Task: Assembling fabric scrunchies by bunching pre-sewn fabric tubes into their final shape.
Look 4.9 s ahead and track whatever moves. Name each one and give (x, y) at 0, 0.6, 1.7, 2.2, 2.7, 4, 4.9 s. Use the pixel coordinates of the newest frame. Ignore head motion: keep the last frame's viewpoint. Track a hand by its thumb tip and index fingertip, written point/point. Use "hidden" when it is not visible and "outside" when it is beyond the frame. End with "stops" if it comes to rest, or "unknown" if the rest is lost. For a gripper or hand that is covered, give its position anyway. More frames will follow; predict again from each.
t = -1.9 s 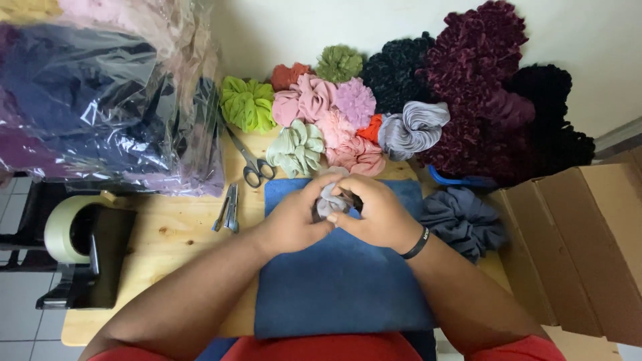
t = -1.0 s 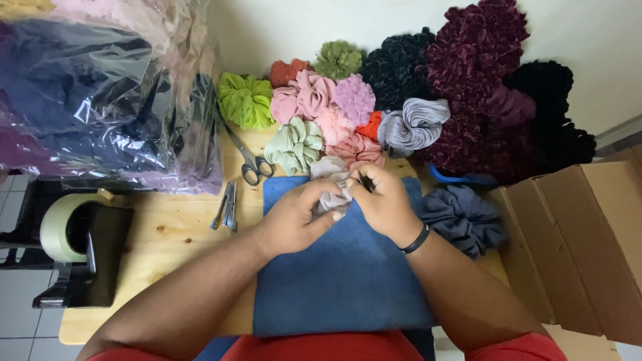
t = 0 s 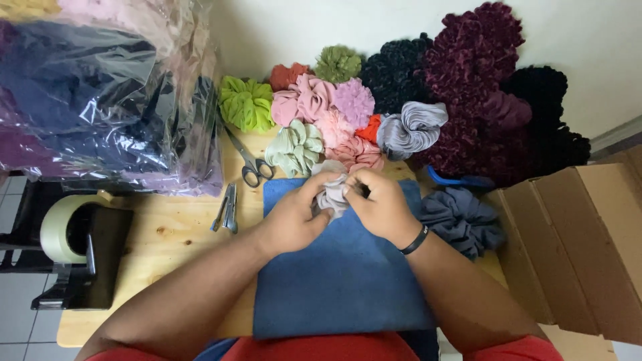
small black thread snips: (361, 189) (361, 178) (360, 193) (367, 182) (360, 200) (363, 191) (351, 201)
left hand: (331, 212)/(339, 176) (327, 198)/(336, 179) (329, 206)/(333, 181) (331, 208)/(326, 200) (329, 203)/(342, 189) (325, 204)/(337, 189) (325, 207)/(340, 183)
right hand: (345, 191)/(347, 191) (352, 185)/(340, 176) (348, 195)/(345, 191) (353, 180)/(354, 186) (342, 195)/(333, 196) (350, 190)/(349, 190) (336, 207)/(335, 194)

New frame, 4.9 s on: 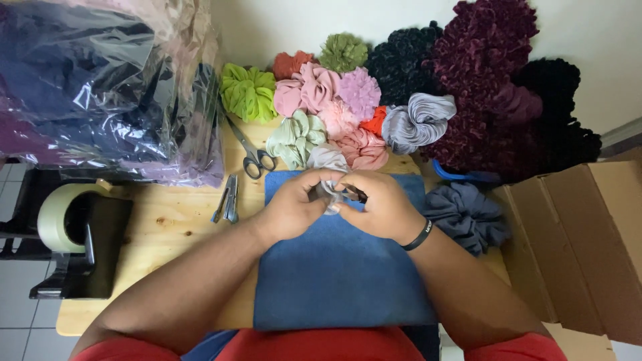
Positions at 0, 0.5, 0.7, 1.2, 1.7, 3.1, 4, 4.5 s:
small black thread snips: (353, 195) (371, 179) (371, 178) (369, 182) (357, 189) (355, 200) (362, 185) (360, 193)
left hand: (327, 200)/(342, 177) (334, 202)/(337, 195) (337, 204)/(345, 191) (338, 195)/(348, 175) (332, 187)/(344, 173) (331, 187)/(339, 173) (329, 190)/(339, 177) (327, 193)/(339, 178)
right hand: (338, 200)/(337, 187) (358, 174)/(359, 174) (360, 173)/(359, 176) (356, 178)/(351, 174) (344, 192)/(346, 187) (344, 206)/(339, 201) (351, 181)/(352, 182) (343, 191)/(342, 192)

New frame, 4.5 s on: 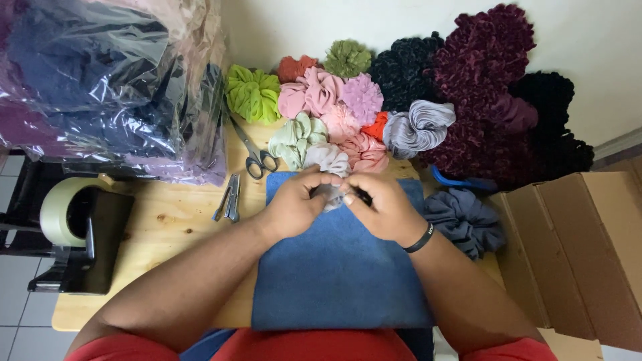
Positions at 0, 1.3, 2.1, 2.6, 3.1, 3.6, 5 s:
small black thread snips: (361, 195) (361, 195) (372, 183) (355, 198) (366, 186) hidden (340, 196)
left hand: (328, 194)/(340, 180) (330, 190)/(344, 175) (332, 196)/(346, 179) (324, 182)/(338, 166) (337, 206)/(349, 195) (326, 184)/(340, 170) (334, 212)/(338, 180)
right hand: (345, 192)/(344, 193) (347, 183)/(345, 197) (357, 178)/(350, 174) (341, 206)/(339, 188) (352, 183)/(353, 185) (352, 187)/(342, 195) (333, 201)/(334, 183)

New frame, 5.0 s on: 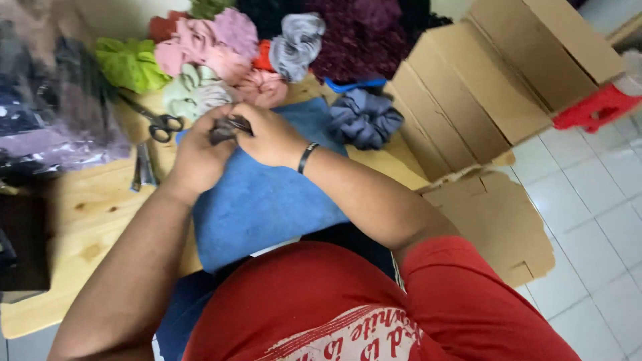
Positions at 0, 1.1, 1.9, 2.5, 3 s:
pale grey fabric scrunchie: (218, 106) (214, 99) (195, 116) (160, 123) (146, 145)
small black thread snips: (239, 124) (246, 123) (272, 104) (282, 100) (273, 106)
left hand: (239, 141)/(233, 111) (218, 117)/(223, 95) (192, 120)/(187, 106) (161, 138)/(169, 123) (202, 160)/(229, 127)
right hand: (236, 132)/(232, 116) (241, 132)/(235, 117) (267, 109)/(256, 93) (280, 102)/(277, 95) (225, 158)/(210, 99)

